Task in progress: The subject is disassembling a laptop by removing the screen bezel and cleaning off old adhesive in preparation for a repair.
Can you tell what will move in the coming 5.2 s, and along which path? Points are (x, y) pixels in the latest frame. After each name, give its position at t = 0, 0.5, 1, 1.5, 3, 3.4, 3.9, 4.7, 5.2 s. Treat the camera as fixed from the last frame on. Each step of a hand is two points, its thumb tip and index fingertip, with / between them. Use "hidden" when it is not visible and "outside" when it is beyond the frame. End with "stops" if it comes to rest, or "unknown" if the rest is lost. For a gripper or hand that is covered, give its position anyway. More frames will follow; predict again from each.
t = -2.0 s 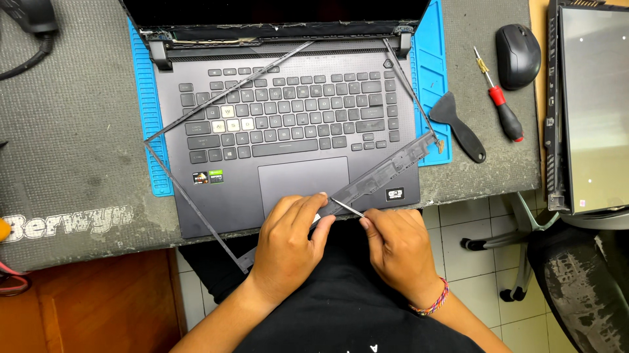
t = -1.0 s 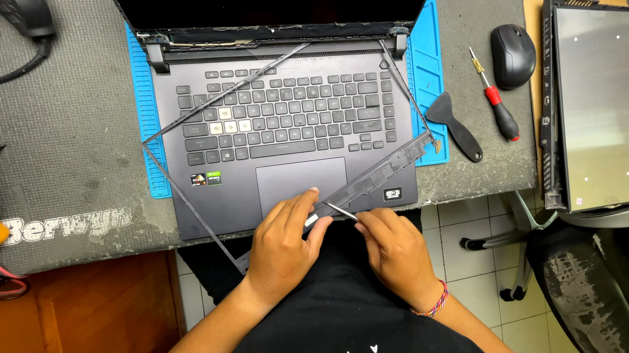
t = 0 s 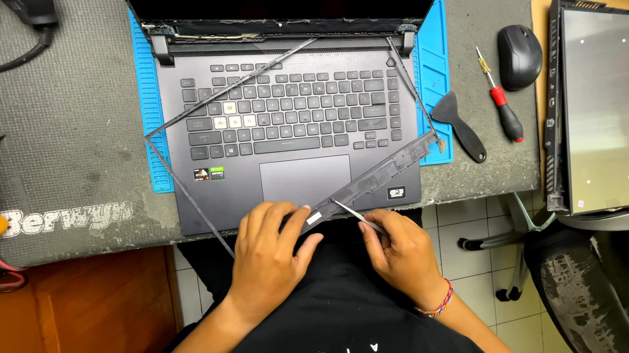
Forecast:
black plastic screen bezel: (356, 189) (356, 189) (360, 188) (363, 177) (360, 185) (352, 185) stops
metal tweezers: (361, 217) (355, 214) (366, 210) (366, 212) (361, 217) (353, 220) (352, 222) stops
left hand: (318, 232)/(306, 211) (313, 224)/(303, 216) (328, 223)/(316, 214) (332, 220)/(319, 211) (330, 232)/(319, 222) (326, 229)/(315, 219) stops
right hand: (364, 225)/(365, 218) (367, 222)/(358, 219) (377, 215)/(372, 213) (373, 217)/(371, 214) (368, 221)/(367, 219) (359, 226)/(359, 225) (347, 233)/(352, 227) (354, 231)/(351, 226) (354, 232)/(354, 229)

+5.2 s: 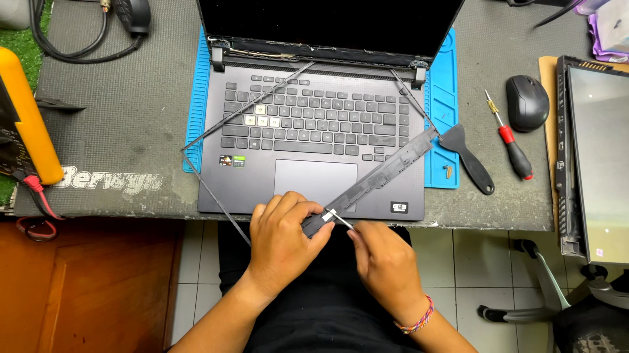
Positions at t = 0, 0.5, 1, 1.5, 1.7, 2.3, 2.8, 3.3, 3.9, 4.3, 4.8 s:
metal tweezers: (350, 227) (338, 236) (357, 252) (389, 286) (403, 302) (465, 174) (440, 140) (471, 148) (442, 141) (446, 143) (445, 138)
left hand: (328, 222)/(320, 214) (329, 225)/(319, 211) (348, 250)/(334, 252) (352, 302)/(354, 296) (378, 298)/(373, 310) (238, 244)/(247, 246) (242, 239)/(206, 231) (225, 239)/(205, 229) (233, 242)/(222, 230) (223, 236)/(229, 232) (236, 240)/(247, 243)
right hand: (354, 232)/(355, 231) (342, 242)/(340, 238) (366, 256)/(355, 242) (425, 302)/(424, 274) (367, 301)/(366, 287) (459, 176)/(455, 163) (402, 148)/(425, 141) (458, 140)/(451, 135) (419, 139)/(430, 132) (430, 140)/(438, 149) (421, 136)/(434, 150)

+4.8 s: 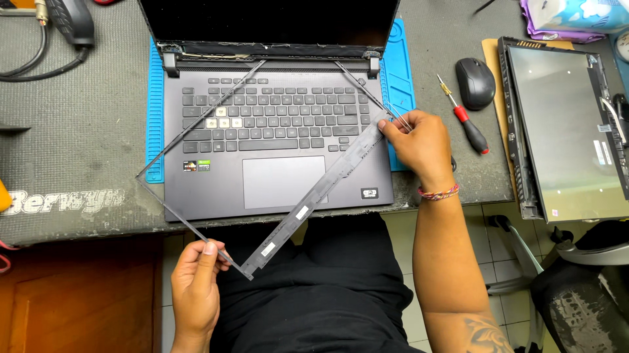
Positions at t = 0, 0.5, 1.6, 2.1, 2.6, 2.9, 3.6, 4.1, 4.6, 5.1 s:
black plastic screen bezel: (323, 187) (326, 191) (326, 194) (325, 196) (326, 196) (328, 197) stops
metal tweezers: (403, 123) (423, 128) (446, 157) (309, 236) (307, 231) (310, 233) (312, 232) (315, 235) (318, 235) (323, 234)
left hand: (209, 246)/(222, 248) (213, 244)/(225, 247) (263, 275)/(269, 244) (268, 260)/(278, 233) (267, 256)/(283, 235) stops
right hand: (381, 124)/(394, 135) (409, 124)/(411, 139) (433, 168)/(439, 133) (322, 239)/(314, 231) (320, 233)/(312, 229) (323, 234)/(317, 230) (325, 234)/(315, 229) (332, 238)/(317, 229) (331, 239)/(322, 232) (333, 241)/(329, 233)

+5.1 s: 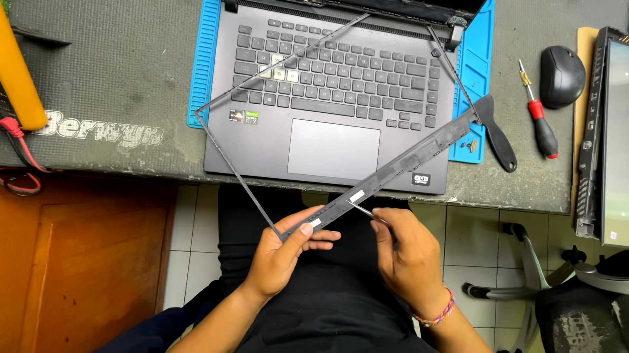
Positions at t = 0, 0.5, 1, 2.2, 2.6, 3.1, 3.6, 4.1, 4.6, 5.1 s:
metal tweezers: (369, 213) (358, 215) (361, 212) (366, 215) (364, 214) (358, 211) stops
right hand: (378, 222)/(376, 213) (373, 221)/(362, 215) (378, 221)/(366, 211) (381, 219)/(370, 206) (374, 216)/(369, 204) (371, 213)/(365, 207) (365, 209)/(360, 203) (366, 212)/(366, 207) (368, 215)/(364, 200) (370, 215)/(361, 205)

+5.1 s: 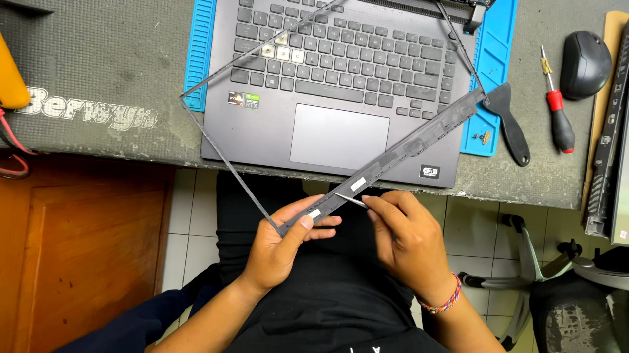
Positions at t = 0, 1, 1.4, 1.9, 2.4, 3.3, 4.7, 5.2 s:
metal tweezers: (362, 204) (358, 211) (359, 205) (354, 206) (341, 219) (353, 211) (350, 211) (345, 214)
right hand: (375, 210)/(366, 199) (357, 220)/(358, 207) (371, 209)/(364, 202) (368, 208)/(356, 197) (339, 229)/(343, 217) (349, 221)/(362, 188) (358, 215)/(355, 214) (352, 219)/(350, 215)

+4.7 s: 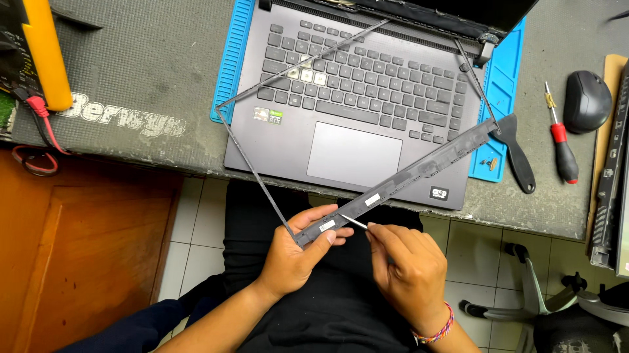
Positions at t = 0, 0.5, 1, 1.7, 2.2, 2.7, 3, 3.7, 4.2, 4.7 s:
black plastic screen bezel: (397, 182) (396, 179) (403, 174) (403, 158) (402, 154) stops
metal tweezers: (365, 227) (360, 229) (374, 221) (380, 205) (372, 202) (356, 205) (355, 207) (363, 202) (361, 202) (354, 207)
left hand: (335, 234)/(338, 208) (335, 233)/(340, 206) (340, 233)/(344, 205) (337, 212)/(341, 187) stops
right hand: (373, 231)/(370, 230) (367, 235)/(365, 230) (386, 231)/(380, 224) (389, 212)/(387, 196) (382, 211)/(380, 204) (366, 213)/(361, 203) (359, 218)/(361, 204) (376, 209)/(369, 196) (375, 207)/(365, 200) (364, 213)/(357, 206)

